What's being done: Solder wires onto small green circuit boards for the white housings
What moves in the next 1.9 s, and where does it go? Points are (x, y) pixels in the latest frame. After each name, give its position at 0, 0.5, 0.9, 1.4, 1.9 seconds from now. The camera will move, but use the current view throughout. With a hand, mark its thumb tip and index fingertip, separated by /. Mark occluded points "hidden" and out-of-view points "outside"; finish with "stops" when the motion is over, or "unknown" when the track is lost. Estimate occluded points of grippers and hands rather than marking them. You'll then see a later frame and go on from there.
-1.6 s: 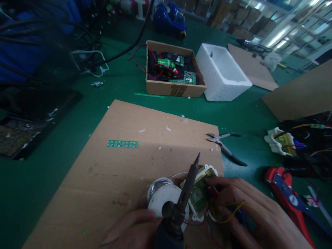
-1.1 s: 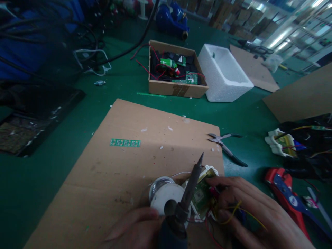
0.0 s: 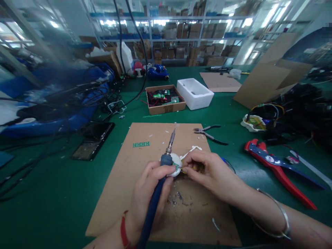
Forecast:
blue-handled soldering iron: (165, 165) (166, 164) (165, 159) (165, 158) (168, 163)
left hand: (168, 179)/(175, 170) (169, 179)/(175, 171) (171, 173)/(173, 165) (169, 173)/(169, 162) (170, 177)/(177, 169)

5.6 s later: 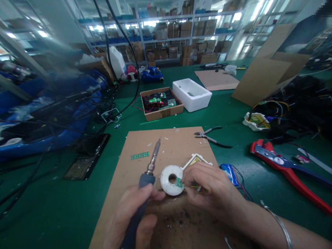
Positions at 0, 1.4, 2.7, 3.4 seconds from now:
blue-handled soldering iron: (146, 183) (169, 182) (169, 178) (169, 178)
left hand: (150, 214)/(147, 191) (174, 205)/(178, 191) (175, 193)/(177, 186) (174, 193)/(179, 187)
right hand: (191, 181)/(188, 192) (199, 192)/(196, 205) (188, 186)/(186, 191) (190, 186)/(189, 195)

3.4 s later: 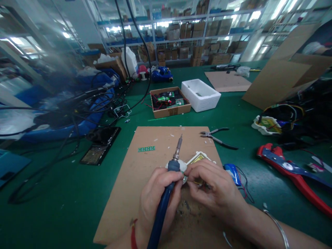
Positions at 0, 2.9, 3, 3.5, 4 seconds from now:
blue-handled soldering iron: (173, 169) (163, 184) (171, 183) (95, 183) (12, 154)
small green circuit board: (184, 178) (182, 176) (182, 175) (181, 167) (181, 167)
white housing with yellow-green board and wires: (199, 161) (199, 161) (199, 161) (200, 171) (198, 168)
left hand: (177, 183)/(182, 177) (167, 209)/(174, 192) (174, 210)/(181, 191) (81, 194)/(77, 184) (35, 137)/(36, 141)
right hand: (193, 178)/(191, 186) (193, 176)/(191, 186) (192, 177)/(191, 186) (207, 184)/(205, 178) (215, 187)/(212, 183)

